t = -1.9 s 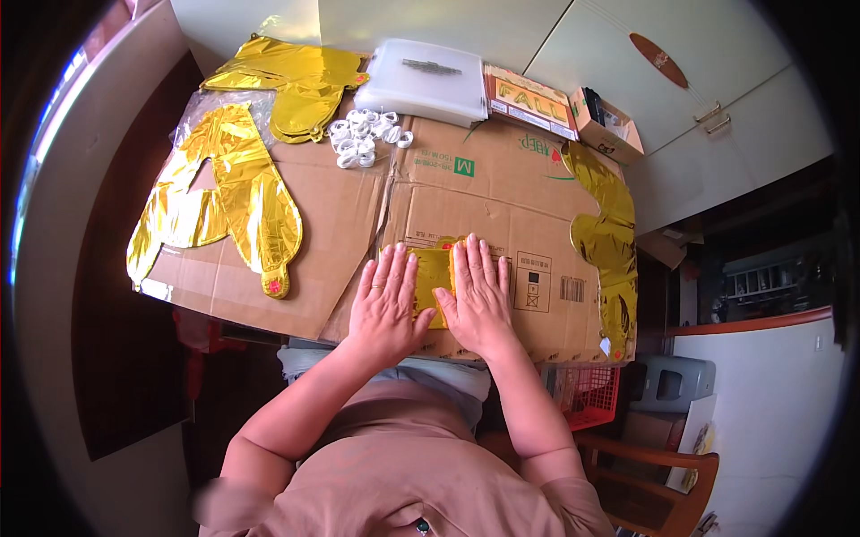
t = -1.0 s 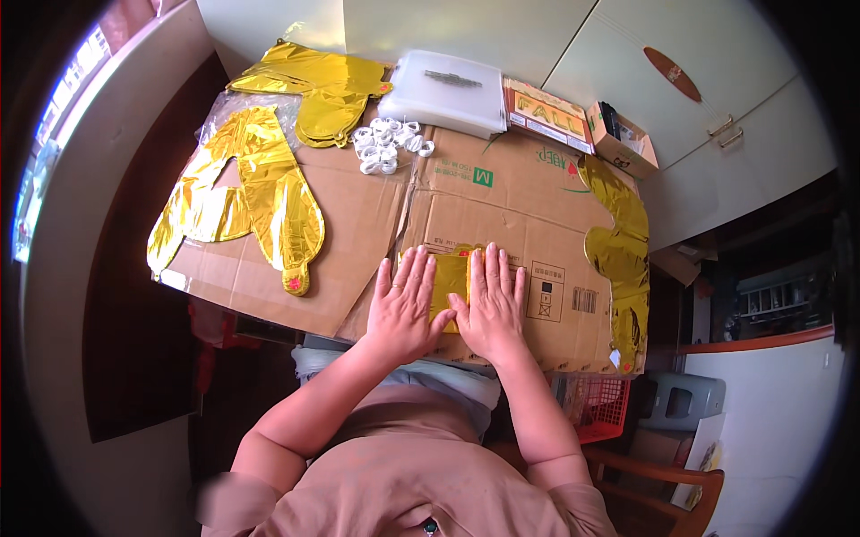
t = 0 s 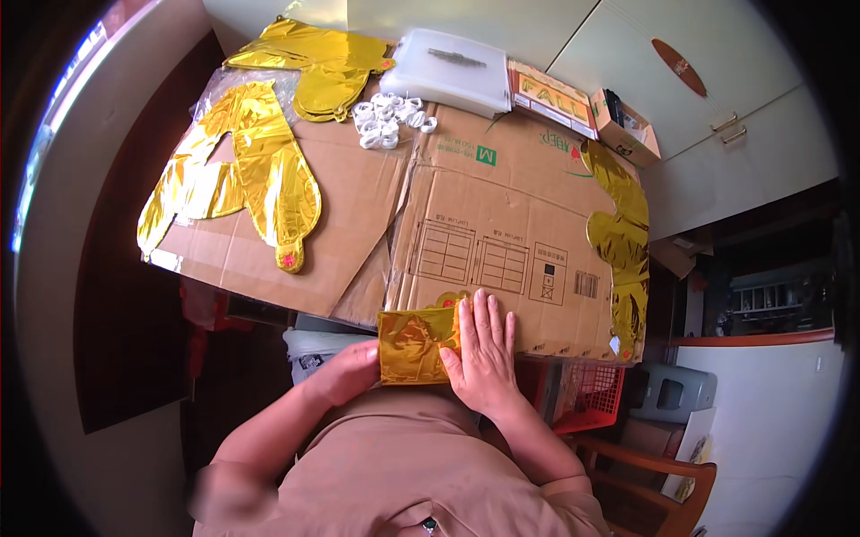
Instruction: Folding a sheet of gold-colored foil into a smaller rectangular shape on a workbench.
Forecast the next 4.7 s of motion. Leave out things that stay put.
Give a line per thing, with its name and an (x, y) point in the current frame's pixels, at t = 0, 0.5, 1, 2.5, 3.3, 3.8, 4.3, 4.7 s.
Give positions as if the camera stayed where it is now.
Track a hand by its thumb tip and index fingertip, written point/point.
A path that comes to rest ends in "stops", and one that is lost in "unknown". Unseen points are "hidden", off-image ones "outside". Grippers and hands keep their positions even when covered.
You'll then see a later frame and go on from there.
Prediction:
folded gold foil balloon: (425, 344) (423, 361) (431, 377) (423, 415) stops
left hand: (379, 351)/(413, 345) (408, 376)/(432, 350) (411, 384)/(438, 369) (383, 433)/(430, 424) (385, 428)/(424, 420) (394, 415)/(436, 387) (387, 415)/(420, 403) (388, 413)/(424, 404)
right hand: (443, 350)/(467, 299) (442, 367)/(455, 318) (460, 379)/(457, 339) (452, 426)/(443, 416) (480, 428)/(476, 406) (462, 430)/(458, 413) (456, 412)/(459, 412) (475, 421)/(462, 415)

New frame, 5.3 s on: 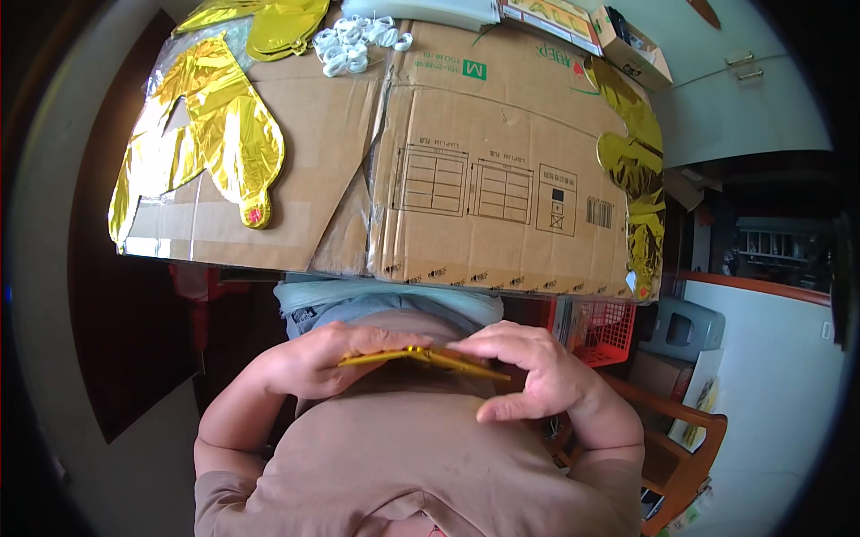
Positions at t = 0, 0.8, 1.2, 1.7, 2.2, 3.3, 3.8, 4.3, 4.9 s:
folded gold foil balloon: (425, 360) (449, 212) (450, 213) (455, 215) (464, 227) stops
left hand: (385, 364)/(424, 343) (466, 238)/(475, 220) (459, 234)/(474, 217) (450, 212)/(464, 178) (449, 194)/(449, 175) (441, 201)/(445, 186) stops
right hand: (475, 421)/(453, 346) (489, 200)/(491, 196) (490, 179)/(484, 174) (486, 184)/(481, 178) (493, 180)/(480, 179) (500, 163)/(483, 147) (498, 175)/(488, 165) (485, 198)/(485, 178) (494, 204)/(491, 195)

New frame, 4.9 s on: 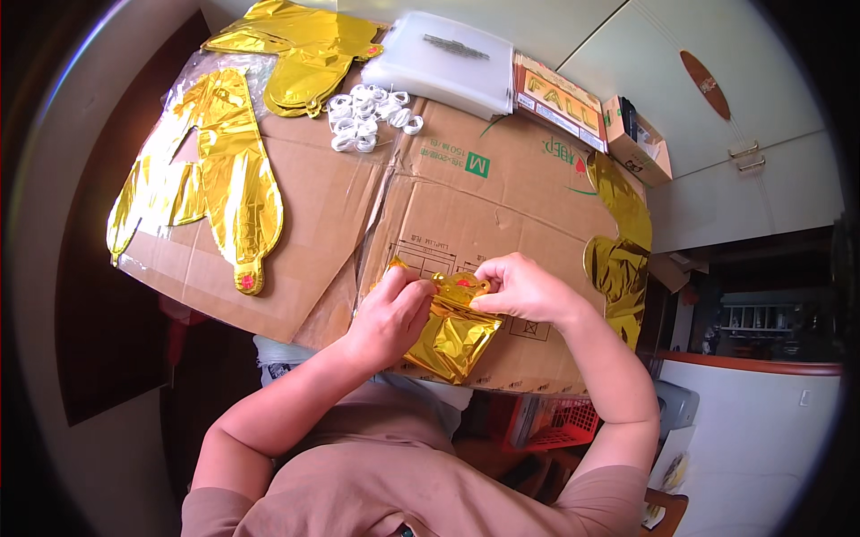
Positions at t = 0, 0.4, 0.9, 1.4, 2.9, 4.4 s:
left hand: (426, 297)/(431, 288) (426, 297)/(431, 287) (426, 300)/(432, 288) (426, 299)/(432, 289) (426, 306)/(431, 293) (431, 318)/(448, 300)
right hand: (475, 304)/(473, 293) (467, 305)/(468, 293) (470, 297)/(473, 290) (479, 300)/(460, 298) (471, 315)/(451, 305) (486, 308)/(472, 307)

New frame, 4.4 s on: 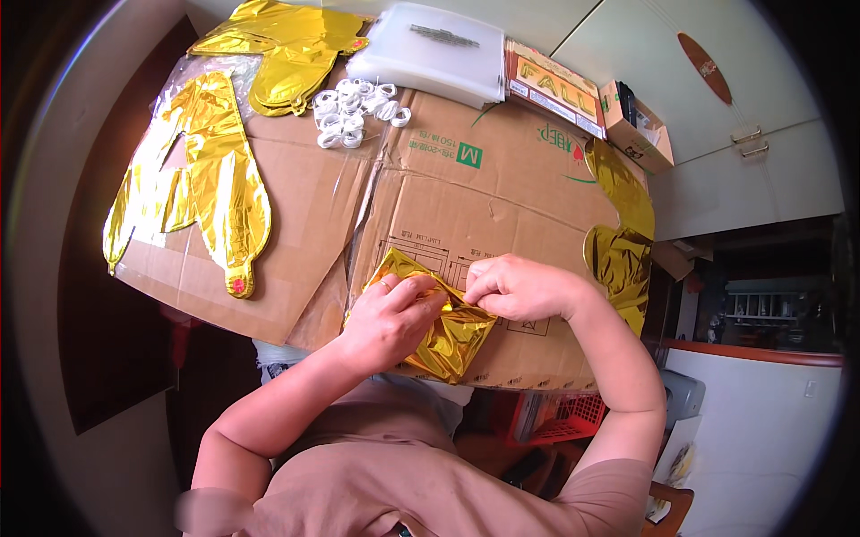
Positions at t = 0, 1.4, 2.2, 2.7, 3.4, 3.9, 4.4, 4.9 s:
left hand: (426, 315)/(443, 297) (430, 313)/(433, 301) (429, 316)/(439, 297) (430, 314)/(442, 292) (429, 315)/(441, 294) (443, 332)/(455, 302) (446, 327)/(453, 298) (398, 285)/(412, 272)
right hand: (482, 304)/(468, 303) (469, 344)/(454, 298) (468, 336)/(463, 314) (493, 300)/(475, 303) (481, 334)/(476, 308) (476, 318)/(474, 309) (472, 317)/(489, 288) (456, 329)/(468, 290)

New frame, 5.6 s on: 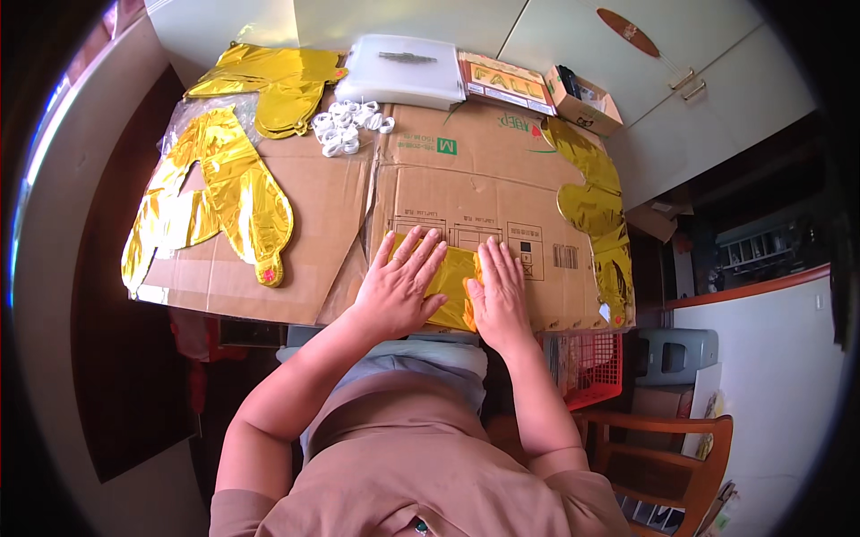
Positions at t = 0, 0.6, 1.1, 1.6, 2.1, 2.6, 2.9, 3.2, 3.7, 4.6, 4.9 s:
folded gold foil balloon: (443, 282) (434, 280) (422, 280) (418, 280) (426, 275) (424, 262) (427, 223) (427, 205) (440, 207) (434, 209) (435, 213)
left hand: (441, 298)/(442, 244) (439, 295)/(435, 246) (425, 297)/(404, 237) (455, 313)/(439, 250) (433, 305)/(418, 240) (416, 307)/(430, 287) (428, 262)/(441, 241) (430, 247)/(440, 226) (450, 217)/(446, 182) (452, 242)/(434, 179) unknown
right hand: (472, 279)/(481, 245) (439, 278)/(450, 243) (437, 279)/(454, 237) (436, 282)/(453, 237) (443, 276)/(461, 230) (446, 262)/(463, 221) (453, 219)/(468, 184) (443, 210)/(458, 171) (440, 230)/(458, 179) (439, 203)/(451, 171) (443, 211)/(458, 173)

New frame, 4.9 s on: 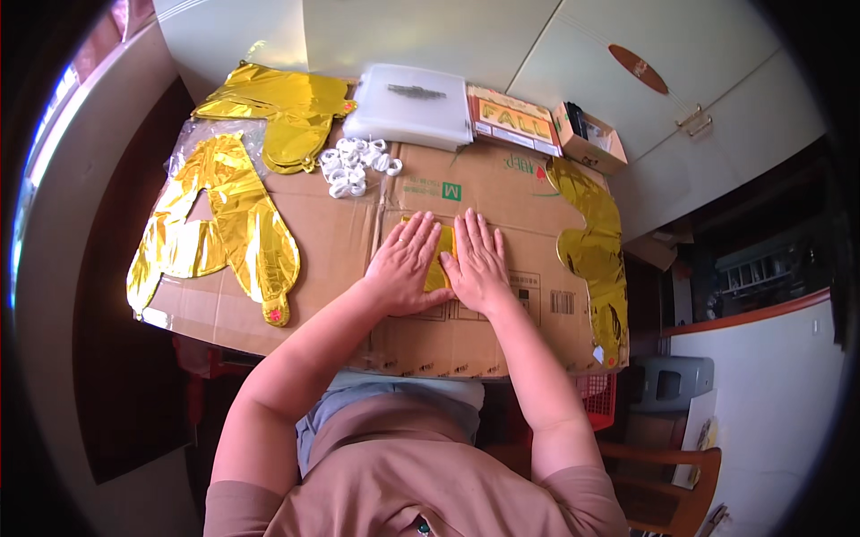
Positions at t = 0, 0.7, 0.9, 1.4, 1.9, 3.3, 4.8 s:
right hand: (445, 255)/(462, 217) (453, 254)/(469, 218) (454, 252)/(471, 216) (461, 257)/(476, 221) (460, 261)/(482, 223) (450, 251)/(473, 217) (514, 147)/(512, 142)

